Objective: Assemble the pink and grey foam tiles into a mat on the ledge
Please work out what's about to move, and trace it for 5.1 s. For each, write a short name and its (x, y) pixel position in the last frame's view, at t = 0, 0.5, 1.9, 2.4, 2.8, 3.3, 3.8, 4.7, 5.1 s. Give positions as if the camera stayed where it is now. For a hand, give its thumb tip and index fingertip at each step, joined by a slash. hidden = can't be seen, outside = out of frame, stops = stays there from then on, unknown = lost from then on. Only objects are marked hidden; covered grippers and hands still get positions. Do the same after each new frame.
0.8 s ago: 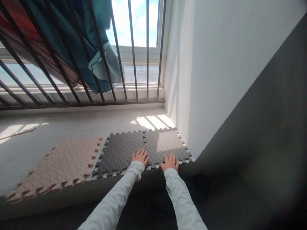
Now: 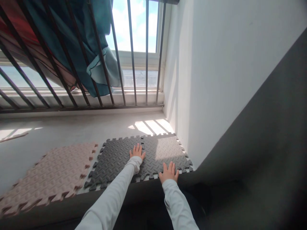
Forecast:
pink foam tile: (54, 174) (54, 174) (54, 174) (54, 174) (54, 174) (54, 172) (58, 169) (149, 140) (154, 131)
left hand: (144, 152)/(141, 146) (143, 150)/(143, 146) (146, 151)/(143, 143) (143, 169)/(139, 158) (126, 177)/(121, 167) (86, 184)/(91, 174) (84, 169)/(87, 164) (131, 156)/(128, 146) (144, 145)/(139, 143)
right hand: (162, 173)/(164, 164) (161, 172)/(163, 163) (159, 170)/(163, 163) (153, 170)/(163, 163) (142, 180)/(144, 168) (145, 178)/(146, 167) (145, 177)/(148, 167) (166, 167)/(169, 159) (174, 165)/(177, 157)

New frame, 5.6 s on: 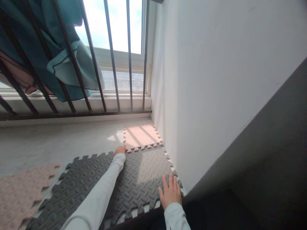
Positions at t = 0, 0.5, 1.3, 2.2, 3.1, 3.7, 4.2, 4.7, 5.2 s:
left hand: (125, 148)/(126, 149) (124, 149)/(125, 148) (131, 153)/(129, 150) (147, 153)/(144, 146) (158, 149)/(157, 144) (163, 149)/(159, 143) (156, 150)/(149, 144) (132, 153)/(130, 150) (137, 163)/(135, 154)

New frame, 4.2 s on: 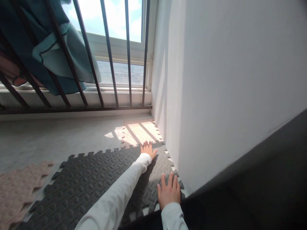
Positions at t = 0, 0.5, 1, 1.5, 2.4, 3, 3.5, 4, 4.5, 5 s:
pink foam tile: (17, 193) (17, 193) (17, 193) (17, 193) hidden (57, 139) (94, 138) stops
left hand: (155, 149)/(148, 142) (130, 152)/(128, 148) (136, 162)/(134, 152) outside/(26, 225) outside (88, 144)/(88, 142) (113, 147)/(113, 147) (111, 146)/(111, 145) (113, 149)/(114, 150) (120, 151)/(124, 144)
right hand: (157, 184)/(163, 175) (159, 184)/(163, 174) (160, 183)/(163, 174) (161, 182)/(164, 173) (141, 190)/(142, 178) (140, 179)/(144, 168) stops

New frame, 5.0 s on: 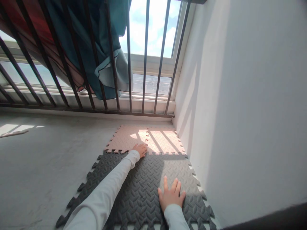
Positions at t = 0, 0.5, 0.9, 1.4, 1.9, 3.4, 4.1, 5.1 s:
left hand: (143, 155)/(147, 149) (145, 153)/(148, 148) (144, 152)/(142, 146) (135, 157)/(132, 151) (138, 157)/(134, 150) (110, 150)/(110, 151) unknown
right hand: (160, 189)/(165, 178) (158, 189)/(165, 178) (161, 189)/(165, 178) (161, 189)/(166, 178) (161, 188)/(165, 178) (161, 189)/(166, 178) (157, 170)/(163, 157) (156, 163)/(162, 153)

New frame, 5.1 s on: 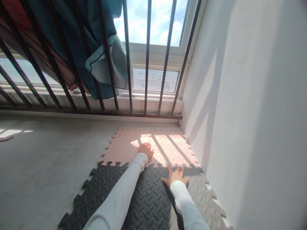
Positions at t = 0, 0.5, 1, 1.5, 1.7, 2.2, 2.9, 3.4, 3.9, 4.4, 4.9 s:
left hand: (152, 150)/(151, 144) (153, 142)/(150, 138) (156, 138)/(152, 132) unknown
right hand: (162, 179)/(170, 165) (162, 179)/(170, 165) (160, 180)/(169, 166) (161, 180)/(169, 166) (161, 180)/(169, 165) (162, 176)/(169, 164) (161, 175)/(169, 163) (165, 176)/(170, 163) (177, 175)/(185, 165) (180, 177)/(186, 166) (165, 193)/(170, 176)

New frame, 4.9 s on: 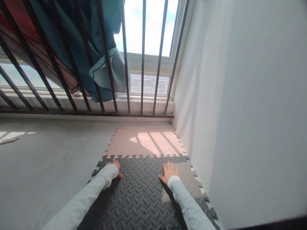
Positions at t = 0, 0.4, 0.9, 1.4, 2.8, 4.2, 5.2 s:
left hand: (124, 175)/(121, 159) (146, 167)/(146, 158) (149, 158)/(148, 152) (137, 194)/(130, 173) outside/(120, 207) outside/(122, 210) outside/(121, 211)
right hand: (159, 175)/(164, 163) (159, 176)/(164, 163) (158, 175)/(163, 163) (159, 175)/(163, 163) outside/(163, 208) outside/(163, 221) (156, 218)/(157, 192)

